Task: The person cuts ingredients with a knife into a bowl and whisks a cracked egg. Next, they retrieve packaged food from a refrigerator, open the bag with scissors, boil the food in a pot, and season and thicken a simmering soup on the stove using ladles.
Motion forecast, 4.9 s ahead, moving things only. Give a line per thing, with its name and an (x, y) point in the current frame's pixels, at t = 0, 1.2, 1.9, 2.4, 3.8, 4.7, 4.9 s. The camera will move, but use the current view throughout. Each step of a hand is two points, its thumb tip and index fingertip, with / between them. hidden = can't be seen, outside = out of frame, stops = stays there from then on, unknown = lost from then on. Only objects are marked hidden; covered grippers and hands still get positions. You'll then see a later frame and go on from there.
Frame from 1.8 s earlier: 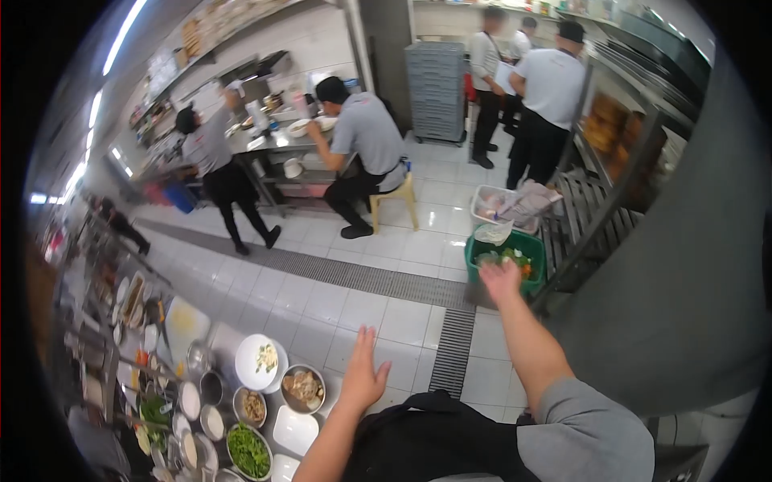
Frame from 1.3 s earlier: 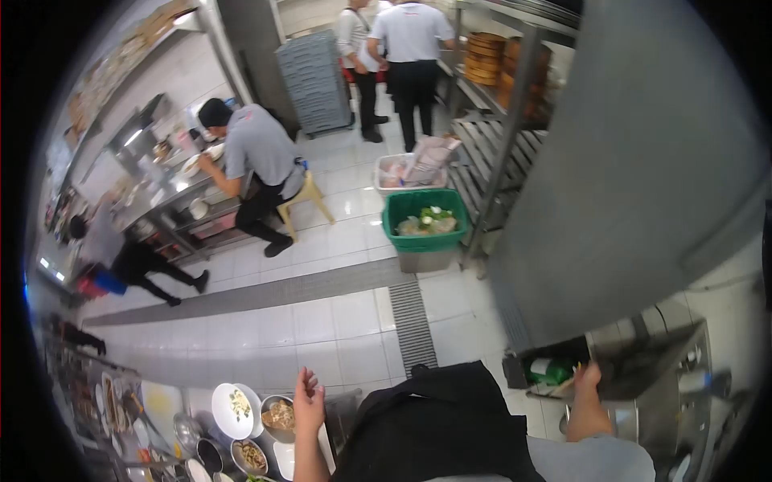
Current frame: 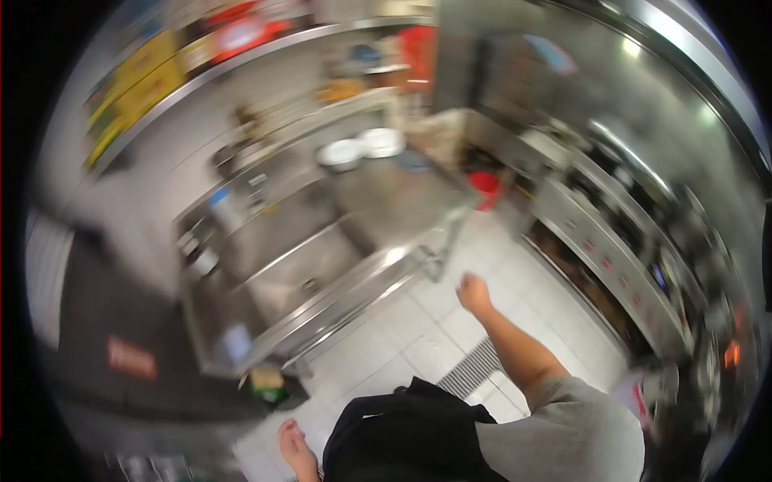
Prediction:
wooden-handled mesh strainer: hidden (648, 189) (648, 189) (648, 189) (648, 189) (649, 174) (640, 143)
metal-handled mesh strainer: hidden (650, 187) (650, 187) (650, 187) (570, 128) stops
golden fried food pieces: hidden hidden hidden hidden (644, 158) (642, 150) (632, 123)
left hand: (298, 427)/(300, 428) (548, 242)/(547, 240) (558, 197)/(556, 195) (531, 130)/(522, 128) (555, 131)/(555, 135) (524, 152)/(522, 159) (518, 170)/(514, 179)
right hand: (459, 285)/(463, 284) (485, 435)/(477, 438) (627, 286)/(628, 289) (630, 180)/(627, 184) (567, 135)/(563, 138) (650, 171)/(645, 172) (645, 150)/(640, 151)

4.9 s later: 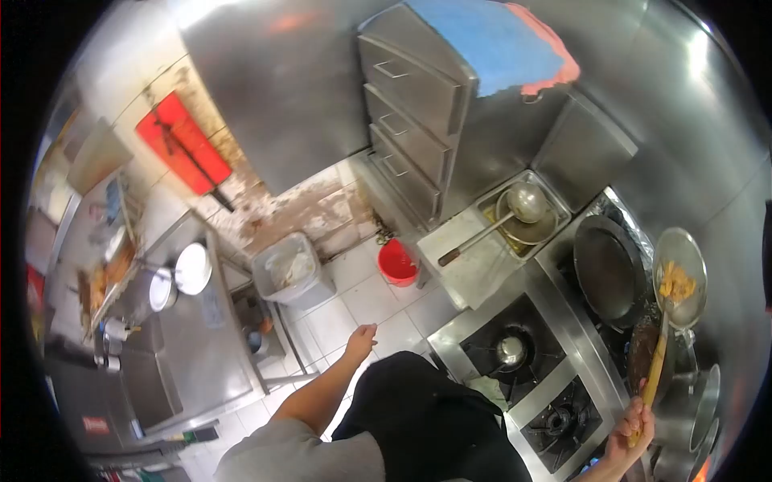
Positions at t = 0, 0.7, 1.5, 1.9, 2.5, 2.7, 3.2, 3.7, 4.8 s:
wooden-handled mesh strainer: (674, 299) (524, 236) (283, 407) (209, 444) hidden hidden hidden (213, 466) (566, 220)
golden fried food pieces: (675, 283) (516, 243) (257, 422) (191, 452) hidden hidden hidden hidden hidden
left hand: (373, 321)/(374, 326) (313, 431)/(316, 430) unknown
right hand: (647, 405)/(644, 379) (530, 310)/(523, 301) unknown

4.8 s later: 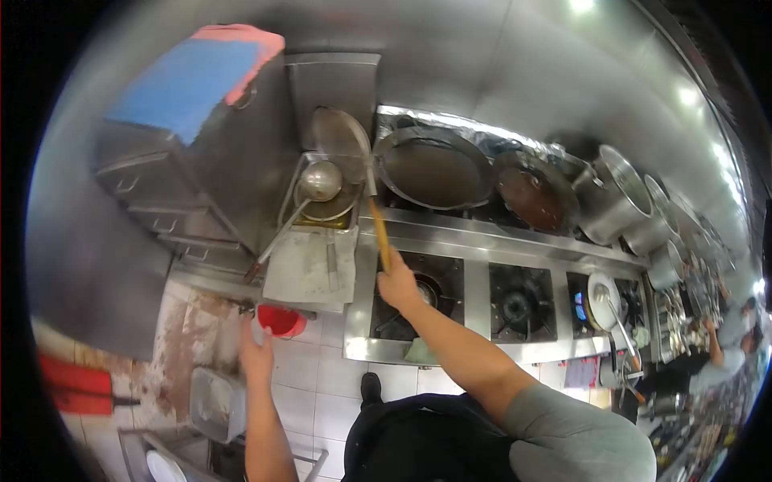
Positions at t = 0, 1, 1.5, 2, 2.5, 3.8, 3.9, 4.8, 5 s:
wooden-handled mesh strainer: (353, 166) (346, 190) stops
long steel ladle with orange wooden grip: hidden (623, 325) (623, 325) (623, 325) (623, 331) (616, 295) (613, 299) (600, 302) (601, 303)
round steel sieve with flat metal handle: hidden (630, 367) (630, 367) (630, 367) (630, 365) (619, 295) (616, 298) (603, 302) (598, 302)
left hand: (268, 328)/(248, 312) (476, 304)/(473, 282) (607, 398)/(611, 392) (633, 353)/(615, 356) (625, 354)/(622, 359) (598, 367)/(594, 365) (595, 371)/(590, 370) (585, 372)/(580, 371) (585, 372)/(580, 371)
right hand: (384, 270)/(391, 242) (564, 408)/(566, 402) (603, 421)/(606, 417) (627, 413)/(630, 411) (611, 398)/(618, 398) (630, 357)/(632, 349) (631, 354)/(633, 345) (628, 355)/(621, 352) (629, 352)/(623, 351)

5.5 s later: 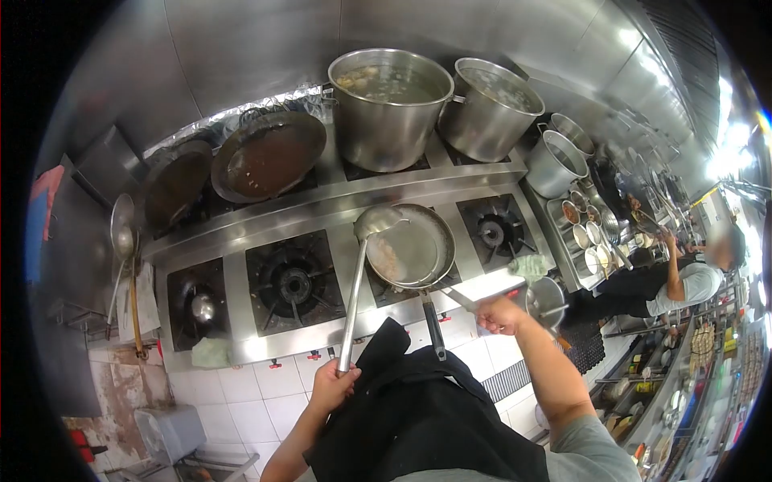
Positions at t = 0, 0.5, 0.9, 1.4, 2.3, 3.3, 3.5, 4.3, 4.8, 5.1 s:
long steel ladle with orange wooden grip: (361, 265) (366, 271) (382, 261) (409, 262) (453, 263) (439, 229) (472, 221) (503, 109) (440, 90) (433, 96)
round steel sieve with flat metal handle: (404, 251) (409, 239) (476, 259) outside outside (580, 376) (554, 297) (549, 299) stops
pale boiled meat pieces: (385, 258) (392, 240) (473, 255) (590, 478) outside hidden hidden hidden hidden hidden
black-handled frying pan: (411, 246) (411, 246) (411, 246) (411, 246) (411, 246) (411, 246) (411, 246) (411, 246) (407, 248) (405, 231)
left hand: (358, 369)/(353, 367) (362, 365)/(358, 365) (385, 344)/(380, 340) (430, 316)/(423, 329) (472, 312)/(465, 319) (449, 331)/(443, 327) (479, 313)/(473, 308) (433, 309)/(406, 308) (440, 327)/(436, 332) (439, 320)/(432, 326)
right hand: (478, 310)/(472, 311) (453, 333)/(447, 327) (493, 373)/(488, 363) outside outside (575, 389)/(582, 379) (561, 348)/(567, 339) (538, 181)/(531, 172) (475, 112)/(479, 112) (466, 101)/(467, 104)

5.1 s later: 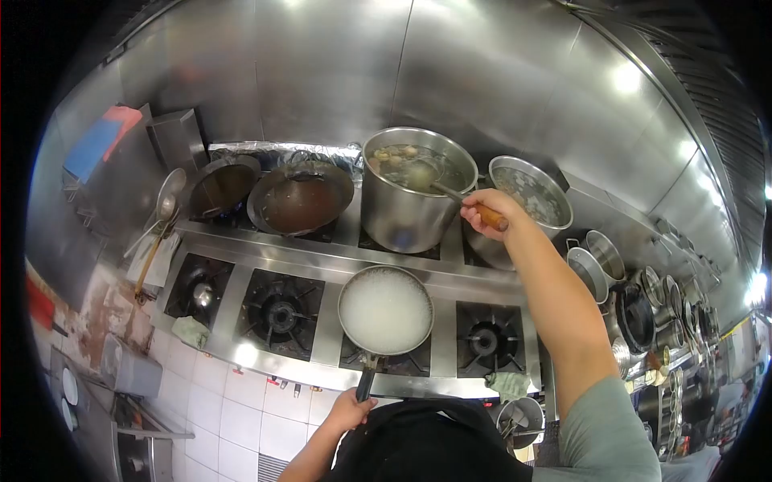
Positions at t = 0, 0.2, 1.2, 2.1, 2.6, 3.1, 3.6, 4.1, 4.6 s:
long steel ladle with orange wooden grip: (444, 189) (453, 188) (492, 272) (530, 248) (496, 288) (555, 375) (572, 384) (571, 381) (586, 389)
black-handled frying pan: (386, 310) (391, 292) (392, 329) (388, 324) stops
small seasoning spoon: hidden hidden hidden hidden hidden (579, 397) (597, 399) stops
left hand: (376, 399)/(369, 401) (374, 386)/(367, 388) (372, 407)/(366, 408) (501, 402)/(501, 375) (463, 401)/(457, 392) (505, 420)/(501, 416) (534, 407)/(529, 398) (535, 408)/(529, 398) (551, 411)/(543, 402)
right hand: (464, 200)/(465, 203) (482, 202)/(480, 208) (493, 419)/(514, 386) (502, 386)/(501, 361) (590, 400)/(588, 400) (593, 392)/(588, 397) (611, 403)/(606, 403) stops

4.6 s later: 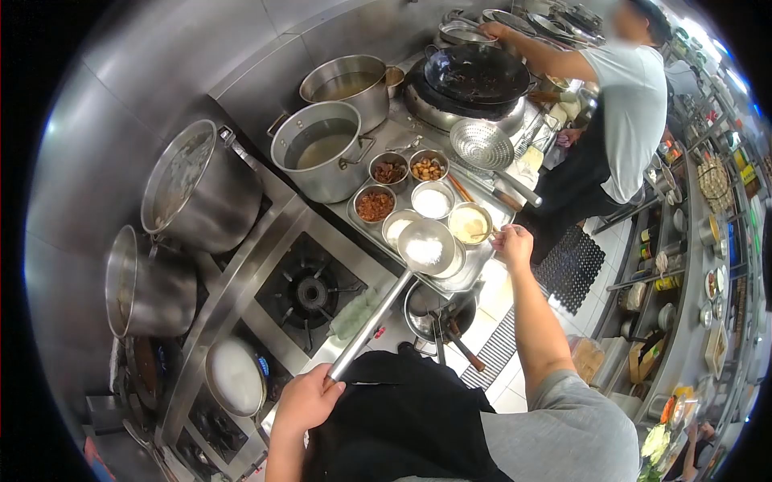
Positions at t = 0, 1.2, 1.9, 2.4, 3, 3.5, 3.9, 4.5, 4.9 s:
long steel ladle with orange wooden grip: (401, 284) (416, 263) (201, 330) (246, 378) (251, 407) (253, 410) (254, 411) (245, 404) (239, 400)
small seasoning spoon: (484, 235) (494, 208) hidden hidden hidden hidden hidden hidden hidden
left hand: (342, 385)/(333, 373) (365, 353)/(355, 346) (294, 450)/(283, 426) outside outside outside outside unknown
right hand: (507, 221)/(501, 225) (523, 205)/(517, 207) (269, 401)/(262, 389) (294, 395)/(293, 389) (273, 391)/(281, 395) (265, 399)/(276, 401) (258, 399)/(267, 403) unknown

